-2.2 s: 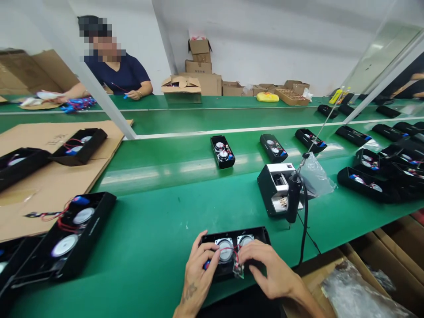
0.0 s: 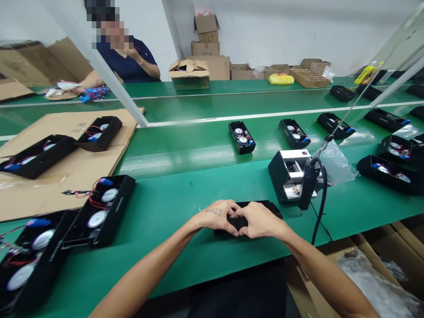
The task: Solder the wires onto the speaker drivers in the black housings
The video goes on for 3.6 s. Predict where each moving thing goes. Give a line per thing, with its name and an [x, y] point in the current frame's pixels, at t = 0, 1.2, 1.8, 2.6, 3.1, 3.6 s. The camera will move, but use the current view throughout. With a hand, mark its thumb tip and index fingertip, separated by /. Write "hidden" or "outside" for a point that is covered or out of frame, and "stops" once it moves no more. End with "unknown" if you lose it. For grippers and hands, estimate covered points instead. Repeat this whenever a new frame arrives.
black speaker housing with two drivers: [246, 218] [247, 229] [253, 218] stops
black corded electric screwdriver: [307, 185] [327, 201] [321, 175] [314, 218] [341, 208] [374, 195]
left hand: [241, 235]/[228, 229] [234, 248]/[233, 245] [245, 239]/[239, 234] stops
right hand: [240, 233]/[234, 222] [307, 193]/[314, 192] [301, 179]/[308, 178] [282, 214]/[293, 201] unknown

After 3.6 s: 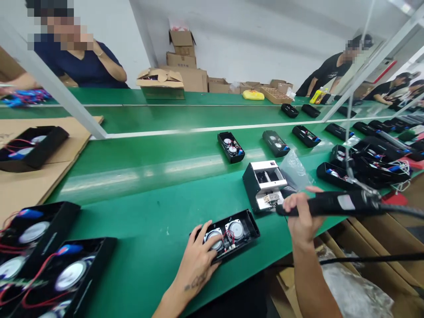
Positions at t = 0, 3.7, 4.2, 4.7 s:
black speaker housing with two drivers: [227, 237] [192, 156] stops
black speaker housing with two drivers: [66, 279] [66, 279] [66, 313] [130, 276]
black corded electric screwdriver: [321, 205] [273, 199] stops
left hand: [221, 261]/[215, 257] [148, 232]/[152, 219] outside/[91, 310] [137, 303]/[141, 279]

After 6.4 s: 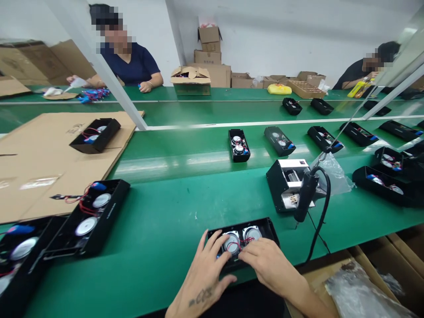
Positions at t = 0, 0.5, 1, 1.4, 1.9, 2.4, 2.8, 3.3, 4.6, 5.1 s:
black speaker housing with two drivers: [242, 243] [242, 241] [244, 238] [242, 229] [241, 227] [242, 229] [243, 241] [242, 239] [247, 232] [247, 232]
black corded electric screwdriver: [305, 196] [305, 196] [305, 196] [305, 196] [305, 196] [305, 196] [309, 192] [358, 209] hidden hidden
left hand: [230, 271]/[232, 257] [235, 269]/[233, 258] [236, 265]/[238, 250] [233, 246]/[222, 238] [235, 246]/[223, 240] [234, 252]/[227, 246] [234, 269]/[230, 262] [237, 265]/[228, 258] [246, 252]/[247, 244] [246, 252]/[247, 244]
right hand: [252, 258]/[239, 263] [247, 267]/[238, 264] [246, 260]/[235, 259] [236, 242]/[231, 227] [236, 242]/[229, 228] [236, 247]/[230, 235] [303, 202]/[317, 191] [327, 198]/[337, 193] unknown

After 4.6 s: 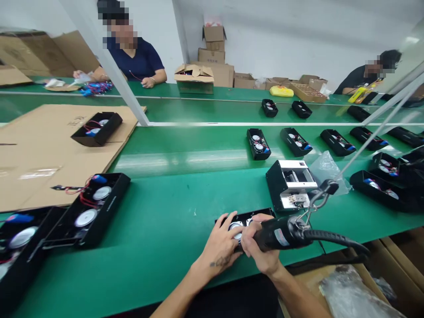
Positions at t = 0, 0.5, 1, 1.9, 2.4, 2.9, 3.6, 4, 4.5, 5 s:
black corded electric screwdriver: hidden hidden hidden [285, 236] [288, 236] [292, 234] [292, 225] [302, 231] stops
left hand: [244, 250]/[245, 241] [243, 249]/[245, 242] [243, 251]/[245, 244] [244, 253]/[243, 244] [243, 255]/[243, 245] [243, 254]/[240, 246] [243, 254]/[240, 246] [251, 262]/[240, 247] [246, 249]/[240, 248] [244, 248]/[240, 249]

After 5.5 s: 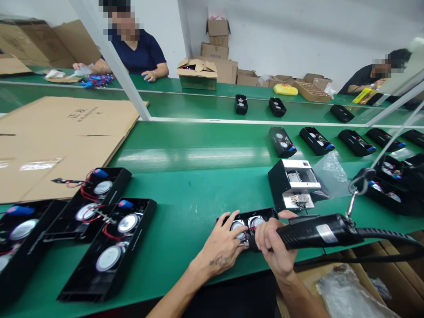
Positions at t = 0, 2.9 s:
black corded electric screwdriver: [308, 232] [323, 187]
left hand: [244, 246]/[242, 246] [251, 252]/[251, 243]
right hand: [272, 228]/[280, 218] [302, 192]/[309, 191]

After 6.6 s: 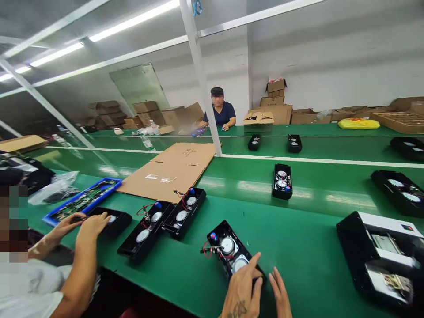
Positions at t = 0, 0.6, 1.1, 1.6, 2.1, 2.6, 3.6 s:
black speaker housing with two drivers: [231, 256] [299, 290] [300, 285] [299, 285] [298, 289] [298, 287] [297, 295]
left hand: [258, 281]/[260, 255] [275, 314]/[287, 316] [278, 285]/[284, 300] [278, 276]/[280, 281] [277, 303]/[281, 305] [270, 290]/[284, 304] [279, 317]/[282, 304]
right hand: [265, 295]/[266, 270] outside/[332, 295] [290, 294]/[277, 286] [304, 301]/[304, 304] [314, 295]/[306, 294] [311, 303]/[302, 303] outside/[290, 316]

